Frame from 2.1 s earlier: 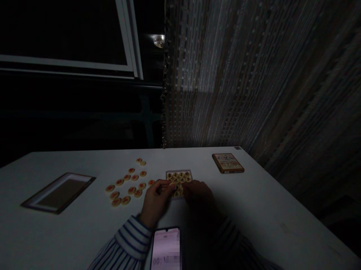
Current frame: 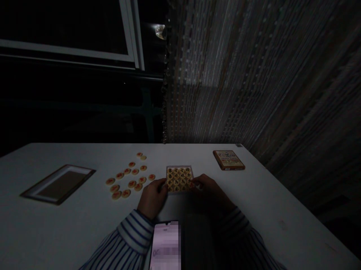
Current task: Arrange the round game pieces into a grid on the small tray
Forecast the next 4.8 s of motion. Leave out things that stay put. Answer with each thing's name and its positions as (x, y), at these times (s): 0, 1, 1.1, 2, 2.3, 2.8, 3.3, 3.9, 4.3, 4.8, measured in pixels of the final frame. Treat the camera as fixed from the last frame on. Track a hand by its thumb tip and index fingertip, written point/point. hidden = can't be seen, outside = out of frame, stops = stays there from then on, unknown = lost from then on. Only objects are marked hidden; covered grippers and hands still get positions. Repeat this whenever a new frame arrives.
left hand: (167, 184)/(169, 179) (166, 185)/(168, 179) (167, 185)/(168, 180) (167, 185)/(168, 180) (167, 185)/(168, 180) (166, 185)/(168, 180) (166, 184)/(166, 179) (156, 176)/(156, 172) (141, 178)/(141, 177) (140, 188)/(139, 184)
right hand: (194, 186)/(192, 183) (193, 187)/(192, 184) (194, 187)/(191, 184) (194, 187)/(191, 185) (193, 187)/(191, 184) (193, 187)/(192, 184) (200, 180)/(196, 176) (202, 177)/(197, 174) (194, 181)/(190, 181) (187, 190)/(182, 187)

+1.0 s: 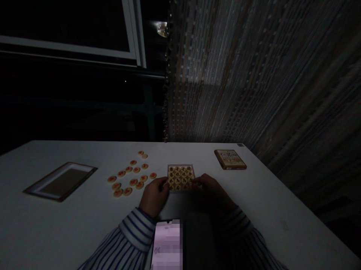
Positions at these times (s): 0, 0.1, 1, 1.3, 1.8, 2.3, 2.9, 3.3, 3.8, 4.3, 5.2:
left hand: (168, 183)/(169, 178) (168, 183)/(169, 178) (168, 183)/(169, 178) (168, 183)/(169, 178) (168, 183)/(169, 178) (167, 182)/(168, 177) (158, 175)/(157, 171) (143, 176)/(142, 175) (141, 186)/(141, 183) (141, 187)/(141, 183) (143, 183)/(144, 176)
right hand: (195, 186)/(193, 183) (195, 186)/(193, 183) (195, 186)/(193, 184) (195, 186)/(193, 183) (195, 186)/(193, 183) (201, 179)/(197, 175) (204, 176)/(198, 173) (195, 180)/(191, 179) (188, 189)/(183, 186) (183, 186)/(179, 184) (184, 185)/(183, 188)

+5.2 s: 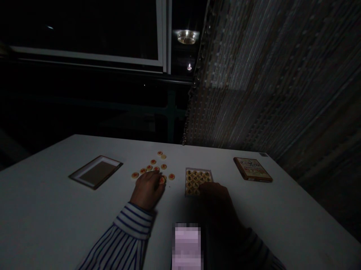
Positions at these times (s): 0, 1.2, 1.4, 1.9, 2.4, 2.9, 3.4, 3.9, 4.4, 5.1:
round wooden game piece with red character: (162, 181) (182, 186) (185, 188) (189, 189) (193, 189) (196, 189) (199, 187) (203, 187) (205, 188) (205, 189)
left hand: (163, 182)/(164, 176) (183, 190)/(182, 182) (186, 191)/(185, 184) (192, 190)/(189, 187) (195, 190)/(193, 187) (194, 189)/(195, 185) (192, 187)/(192, 185) (187, 187)/(187, 184) stops

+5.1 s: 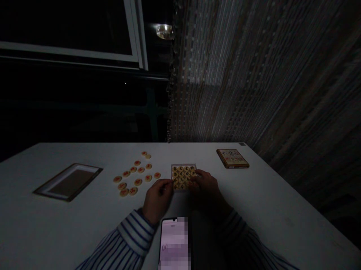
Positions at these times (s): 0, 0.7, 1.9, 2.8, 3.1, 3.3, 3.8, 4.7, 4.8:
right hand: (191, 183)/(191, 179) (191, 184)/(190, 180) (191, 185)/(190, 181) (198, 184)/(197, 180) (198, 185)/(197, 180) (198, 184)/(196, 180) (196, 185)/(193, 178) (192, 185)/(191, 181) (192, 185)/(191, 181)

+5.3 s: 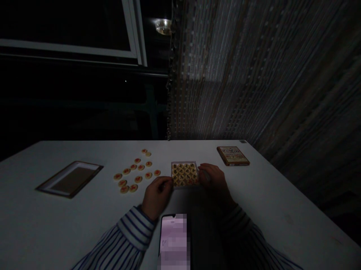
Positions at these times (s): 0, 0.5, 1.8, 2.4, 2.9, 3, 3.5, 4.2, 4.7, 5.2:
round wooden game piece with red character: (134, 187) (134, 187) hidden (134, 187) (134, 187) (134, 187) (134, 184) (138, 182) (144, 182) (153, 183)
left hand: (171, 182)/(173, 180) (172, 183)/(175, 184) (132, 179)/(134, 179) (137, 189)/(137, 182) (136, 190)/(135, 184) (136, 190)/(135, 184) (135, 188)/(137, 181) (139, 186)/(142, 180) (145, 185)/(148, 180) (153, 185)/(155, 180)
right hand: (201, 172)/(198, 169) (198, 174)/(194, 171) (151, 172)/(147, 169) (150, 185)/(145, 182) (151, 186)/(147, 184) (152, 186)/(147, 184) (151, 186)/(147, 184) (151, 182)/(147, 180) (168, 169)/(163, 167) (180, 174)/(175, 171)

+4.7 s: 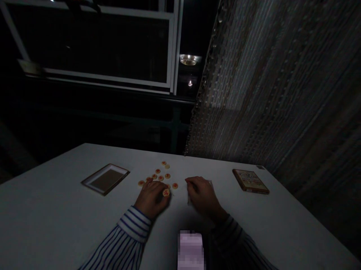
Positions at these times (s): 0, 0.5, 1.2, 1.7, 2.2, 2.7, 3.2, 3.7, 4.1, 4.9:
round wooden game piece with red character: (166, 193) (173, 195) (186, 186) (190, 194) stops
left hand: (167, 195)/(169, 191) (173, 197)/(175, 192) (187, 189)/(188, 184) (190, 197)/(190, 189) (191, 197)/(191, 190) (190, 194)/(191, 192) stops
right hand: (189, 184)/(184, 181) (199, 190)/(194, 187) (201, 191)/(197, 188) (195, 195)/(194, 194) (195, 195)/(193, 193) (195, 195)/(191, 194) (195, 194)/(191, 192) stops

